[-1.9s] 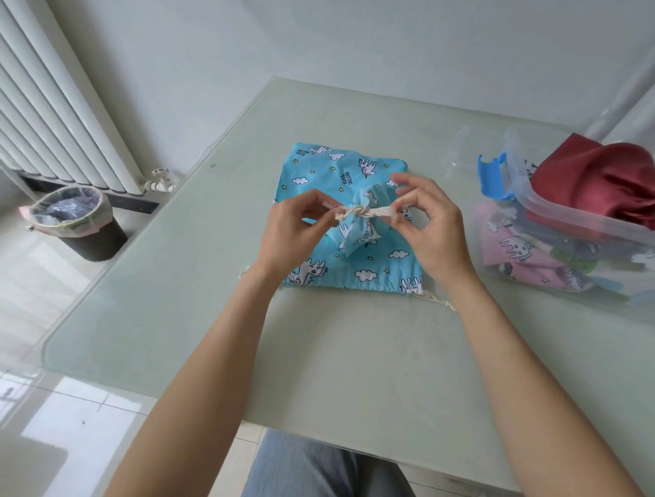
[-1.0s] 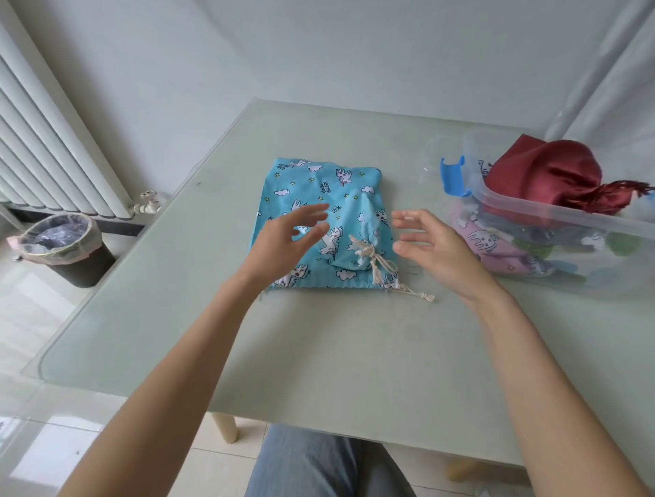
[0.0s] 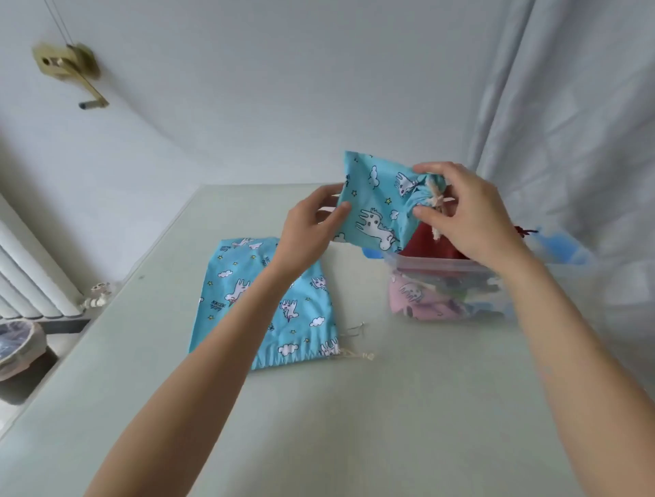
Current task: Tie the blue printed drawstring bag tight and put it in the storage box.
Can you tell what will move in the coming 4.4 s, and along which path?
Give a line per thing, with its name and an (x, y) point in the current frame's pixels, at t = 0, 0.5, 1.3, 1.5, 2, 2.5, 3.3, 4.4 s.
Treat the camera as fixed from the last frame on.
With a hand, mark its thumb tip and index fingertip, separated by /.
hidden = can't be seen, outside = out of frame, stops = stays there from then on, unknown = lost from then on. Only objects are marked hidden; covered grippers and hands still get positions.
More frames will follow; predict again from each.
small blue unicorn-print drawstring bag: (384, 202) (438, 233) (441, 246) (450, 235) stops
left hand: (346, 203)/(351, 189) (438, 225)/(433, 179) (439, 217)/(444, 204) (370, 235)/(374, 231) (259, 376)/(260, 344) (193, 379)/(194, 363) (197, 382)/(199, 375) (159, 322)/(157, 343)
right hand: (410, 209)/(412, 169) (490, 213)/(478, 187) (477, 208)/(468, 198) (406, 245)/(392, 240) (342, 341)/(341, 337) (337, 292)/(338, 305) (349, 279)/(346, 298) (337, 301)/(348, 312)

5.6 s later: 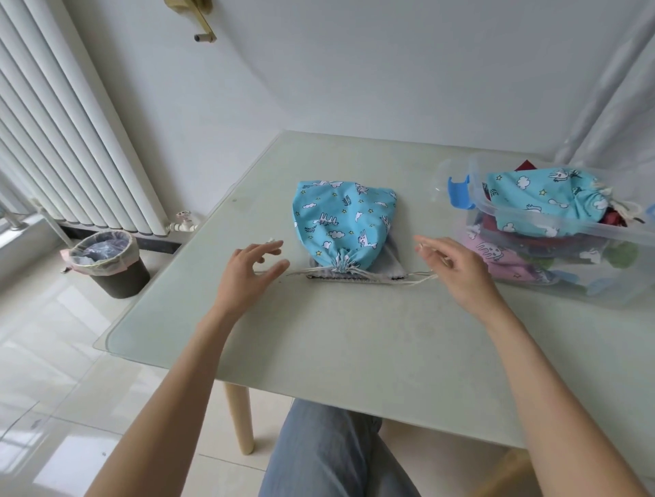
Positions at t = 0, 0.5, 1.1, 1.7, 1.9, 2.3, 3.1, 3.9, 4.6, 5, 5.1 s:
large blue unicorn-print drawstring bag: (344, 223) (348, 210) (341, 222) (345, 222) (344, 223) (342, 219) (343, 214) (341, 213) (343, 208) stops
left hand: (285, 260)/(286, 245) (287, 193)/(312, 183) (331, 222)/(328, 207) (328, 210)/(328, 196) (327, 218)/(322, 204) (305, 229)/(312, 218) (325, 249)/(334, 247) (300, 230)/(300, 241) (313, 243)/(309, 250) (311, 242)/(314, 261) (292, 226)/(305, 245)
right hand: (419, 251)/(412, 240) (284, 239)/(287, 235) (336, 200)/(334, 200) (338, 208)/(334, 200) (333, 210)/(331, 202) (361, 179)/(359, 178) (346, 248)/(347, 249) (371, 248)/(374, 251) (376, 233)/(388, 245) (350, 230)/(342, 227) (347, 235)/(344, 235)

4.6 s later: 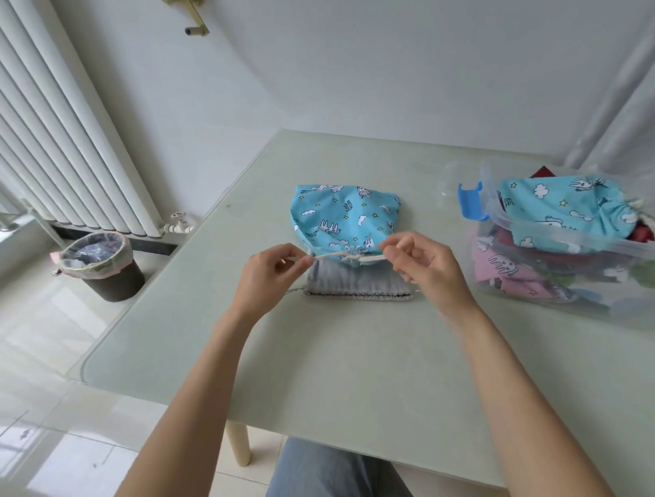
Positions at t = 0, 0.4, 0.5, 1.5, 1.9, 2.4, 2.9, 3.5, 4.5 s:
left hand: (311, 257)/(307, 266) (309, 261)/(312, 282) (288, 244)/(302, 265) (358, 259)/(364, 243) (349, 249)/(348, 248) (354, 274)/(348, 252) (346, 256)/(350, 255) (344, 249)/(356, 248) (308, 240)/(314, 248)
right hand: (382, 250)/(394, 263) (352, 243)/(343, 240) (349, 249)/(345, 249) (352, 245)/(348, 256) (353, 249)/(359, 244) (354, 245)/(347, 251) (365, 241)/(348, 251) (355, 243)/(364, 242) (389, 249)/(390, 257)

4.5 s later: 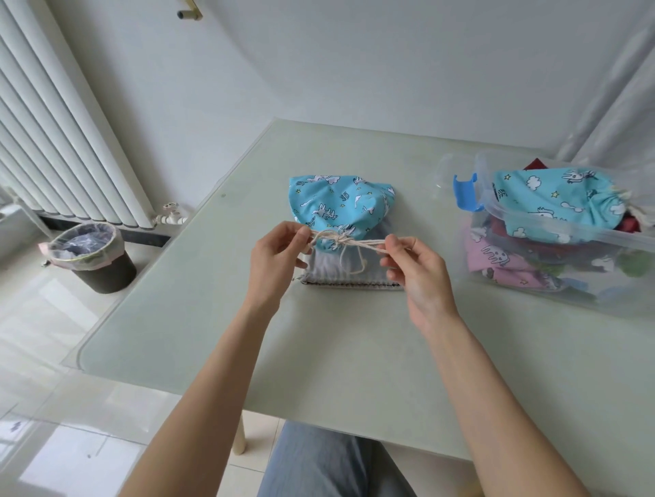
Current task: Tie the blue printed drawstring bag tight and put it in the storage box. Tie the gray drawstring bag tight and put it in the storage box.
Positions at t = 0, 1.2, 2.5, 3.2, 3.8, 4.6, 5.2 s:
large blue unicorn-print drawstring bag: (341, 207) (342, 218) (365, 141) (583, 197) (561, 220) (572, 209) (572, 209)
gray drawstring bag: (350, 263) (350, 263) (350, 263) (350, 263) (350, 263) (350, 263) (355, 245)
left hand: (305, 229)/(311, 237) (304, 216)/(313, 201) (342, 127)/(330, 93) (559, 180)/(578, 144) (545, 228)/(575, 190) (495, 163)/(503, 156) (297, 284)/(298, 273)
right hand: (385, 239)/(386, 247) (363, 290)/(361, 231) (391, 107)/(392, 90) (624, 176)/(618, 150) (597, 233)/(578, 200) (560, 158)/(547, 141) (411, 281)/(410, 274)

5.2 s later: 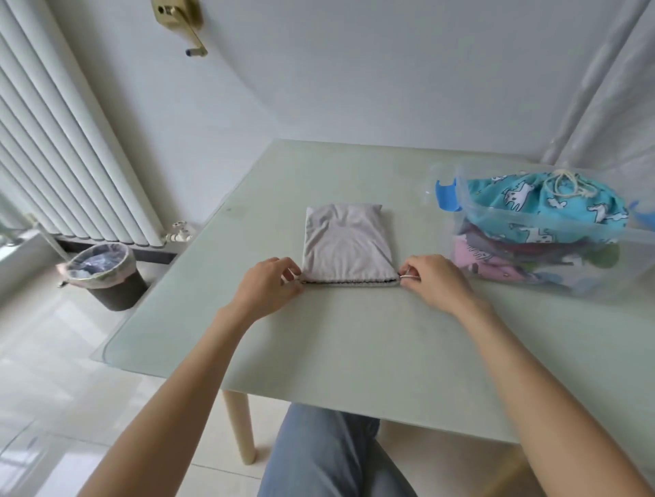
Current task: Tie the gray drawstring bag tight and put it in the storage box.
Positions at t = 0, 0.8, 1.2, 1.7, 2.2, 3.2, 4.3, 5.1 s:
gray drawstring bag: (347, 245) (340, 230) (340, 229) (339, 238) (339, 237) (339, 241) (348, 240) (345, 239)
left hand: (297, 284)/(298, 274) (267, 214)/(281, 222) (241, 220)/(246, 233) (310, 269)/(306, 269) (304, 266)/(293, 269) (329, 183)/(337, 183) (343, 204)/(343, 188) (327, 210)/(331, 210)
right hand: (402, 278)/(402, 272) (424, 214)/(408, 217) (428, 222)/(415, 232) (367, 272)/(372, 284) (385, 267)/(392, 280) (325, 224)/(321, 211) (356, 199)/(352, 205) (342, 204)/(344, 199)

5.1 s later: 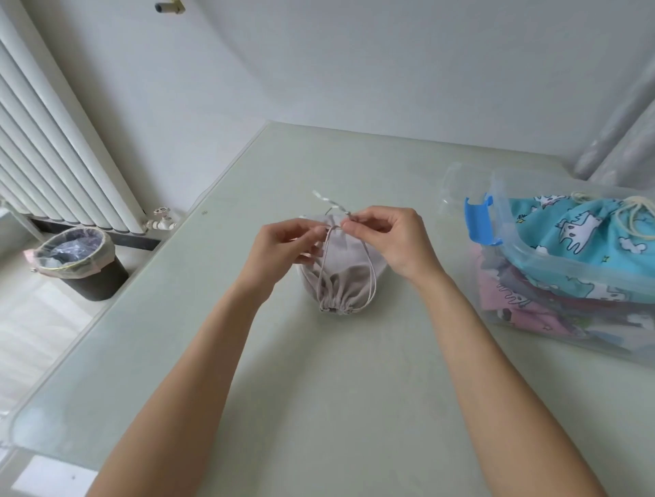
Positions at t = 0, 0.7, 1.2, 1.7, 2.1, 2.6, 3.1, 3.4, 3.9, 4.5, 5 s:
gray drawstring bag: (344, 268) (338, 263) (337, 269) (335, 266) (333, 265) (321, 267) (327, 270) (334, 269) (346, 272) stops
left hand: (321, 232)/(327, 233) (276, 261)/(278, 264) (293, 298)/(300, 281) (289, 299)/(289, 299) (294, 289)/(293, 298) (305, 298)/(300, 303) (282, 283)/(295, 292) (310, 307)/(329, 278) (332, 305)/(349, 272) (336, 297)/(341, 287) (332, 287)/(333, 287)
right hand: (342, 227)/(344, 221) (402, 289)/(409, 300) (350, 322)/(359, 311) (373, 302)/(378, 310) (383, 308)/(386, 314) (322, 281)/(322, 289) (344, 279)/(334, 280) (337, 288)/(338, 289) (345, 290)/(332, 301) (347, 283)/(340, 305) (341, 290)/(336, 300)

